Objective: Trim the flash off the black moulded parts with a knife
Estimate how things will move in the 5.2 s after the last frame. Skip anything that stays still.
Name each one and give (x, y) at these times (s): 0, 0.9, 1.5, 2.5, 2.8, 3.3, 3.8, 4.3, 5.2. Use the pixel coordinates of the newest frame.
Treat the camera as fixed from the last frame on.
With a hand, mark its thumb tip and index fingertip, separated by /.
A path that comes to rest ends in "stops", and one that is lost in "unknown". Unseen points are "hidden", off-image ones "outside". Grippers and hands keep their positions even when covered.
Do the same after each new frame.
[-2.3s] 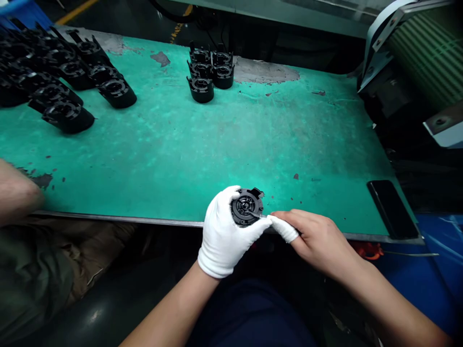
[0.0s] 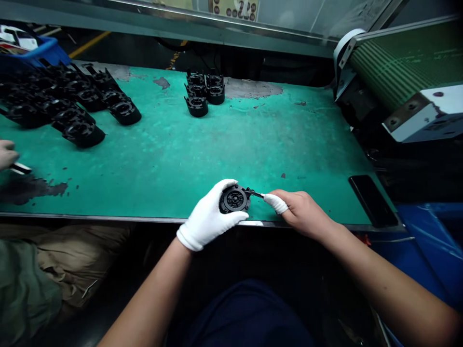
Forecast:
slim trimming knife with pale handle: (265, 197) (259, 215) (258, 215) (252, 198) (250, 193) (249, 195) (248, 192) (254, 194) (250, 209)
left hand: (246, 213)/(237, 182) (255, 216)/(232, 186) (256, 216)/(233, 186) (237, 209)/(226, 177) (239, 209)/(227, 178) (239, 205)/(228, 178) (243, 204)/(230, 180) (239, 208)/(227, 179) (241, 215)/(233, 178)
right hand: (271, 203)/(265, 204) (274, 225)/(256, 220) (274, 222)/(257, 224) (259, 199)/(249, 196) (263, 195)/(250, 190) (258, 199)/(249, 194) (258, 197)/(251, 190) (263, 201)/(254, 196) (268, 214)/(248, 215)

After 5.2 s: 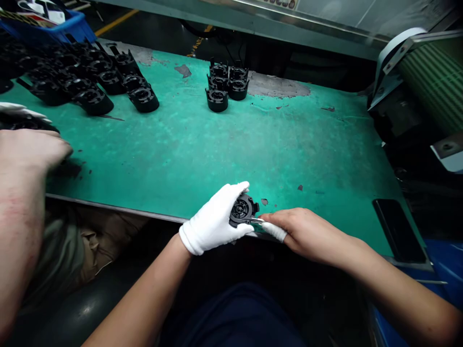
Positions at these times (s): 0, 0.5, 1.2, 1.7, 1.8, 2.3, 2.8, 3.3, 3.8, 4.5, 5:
black round moulded part: (243, 210) (243, 210) (236, 206) (234, 208) (234, 212) (230, 196) (231, 195) (232, 194) (227, 194) (242, 233) (244, 232)
slim trimming knife with pale handle: (263, 222) (261, 220) (232, 259) (306, 252) (308, 250) (260, 206) (259, 205) (261, 200) (279, 203) (271, 245) (256, 241)
left hand: (253, 227)/(249, 187) (252, 228)/(251, 187) (254, 221)/(225, 186) (250, 219)/(225, 192) (246, 222)/(227, 187) (246, 213)/(221, 172) (246, 204)/(226, 175) (246, 203)/(228, 175) (241, 197)/(224, 171) (242, 231)/(244, 217) (247, 239)/(241, 218)
right hand: (282, 230)/(259, 227) (283, 225)/(260, 224) (237, 269)/(231, 281) (303, 246)/(286, 266) (318, 235)/(301, 249) (269, 214)/(259, 206) (270, 210)/(257, 201) (273, 204)/(260, 195) (266, 211)/(261, 190) (274, 246)/(257, 245) (261, 241)/(247, 252)

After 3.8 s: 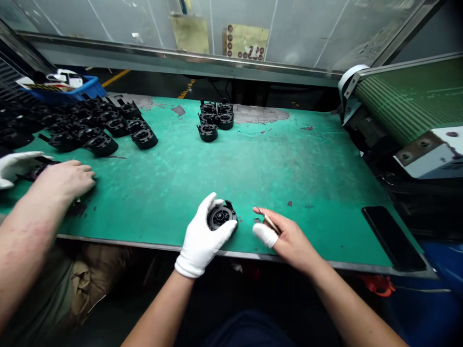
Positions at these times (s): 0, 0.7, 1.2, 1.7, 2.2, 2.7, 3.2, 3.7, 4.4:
black round moulded part: (221, 218) (238, 256) (241, 255) (242, 254) (245, 258) (228, 265) (226, 258) stops
slim trimming knife with pale handle: (270, 222) (268, 266) (254, 263) (253, 257) (265, 272) (256, 263) (243, 263) (242, 258) (242, 258)
left hand: (234, 220)/(218, 196) (238, 254)/(238, 239) (243, 262)/(237, 240) (243, 266)/(238, 243) (243, 271)/(239, 244) (237, 270)/(231, 243) (234, 261)/(233, 247) (234, 262)/(234, 251) (235, 260)/(236, 253)
right hand: (258, 231)/(253, 211) (270, 267)/(255, 268) (258, 262)/(247, 275) (256, 258)/(249, 272) (257, 272)/(253, 249) (257, 265)/(238, 271) (248, 267)/(236, 279) (247, 260)/(239, 277) (245, 261)/(236, 272)

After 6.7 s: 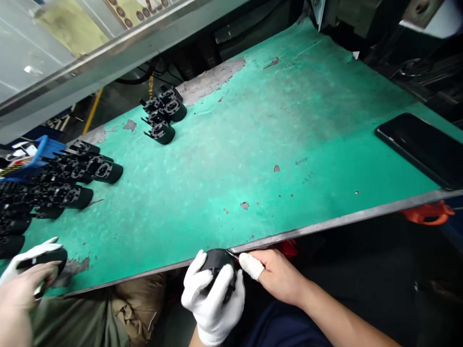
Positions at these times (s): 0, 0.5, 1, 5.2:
black round moulded part: (218, 273) (214, 281) (238, 301) hidden
slim trimming knife with pale handle: (239, 257) (247, 256) (297, 265) hidden
left hand: (233, 267)/(230, 271) (230, 277)/(218, 278) (254, 334)/(224, 288) unknown
right hand: (243, 259)/(254, 277) (247, 260)/(241, 271) (273, 279)/(281, 298) unknown

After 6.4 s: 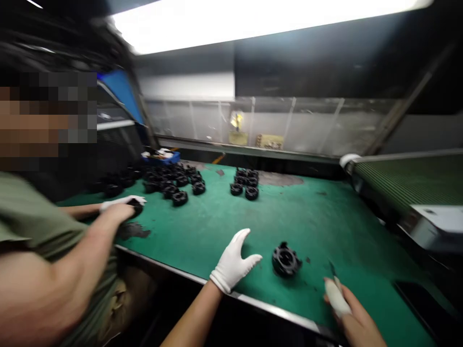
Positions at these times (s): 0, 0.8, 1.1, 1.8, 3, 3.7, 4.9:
slim trimming knife with pale handle: hidden (321, 308) (343, 283) (298, 268) (283, 261) (298, 280) (296, 292)
black round moulded part: (286, 260) (291, 285) (290, 281) (276, 264) (263, 262) (271, 274) (283, 282)
left hand: (256, 257)/(246, 231) (301, 307)/(289, 259) (291, 303)/(290, 256) (288, 282)/(271, 241) (273, 277)/(259, 241) (271, 293)/(267, 248) (299, 301)/(279, 258)

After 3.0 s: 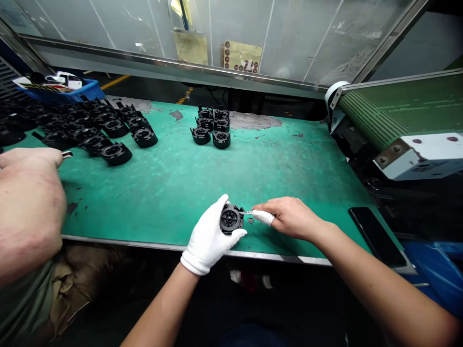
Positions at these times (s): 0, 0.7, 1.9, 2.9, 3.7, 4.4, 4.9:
slim trimming knife with pale handle: (252, 213) (267, 228) (265, 237) (269, 236) (263, 233) (261, 230) (272, 223)
black round moulded part: (231, 219) (239, 231) (252, 235) (252, 233) (251, 228) stops
left hand: (242, 231)/(226, 197) (239, 250)/(235, 204) (268, 248)/(249, 212) (270, 246)/(249, 212) (271, 243)/(244, 205) stops
right hand: (261, 216)/(251, 213) (278, 236)/(265, 228) (283, 246)/(268, 233) (288, 250)/(274, 232) (276, 238)/(264, 233) (280, 235)/(267, 231) (281, 235)/(270, 230)

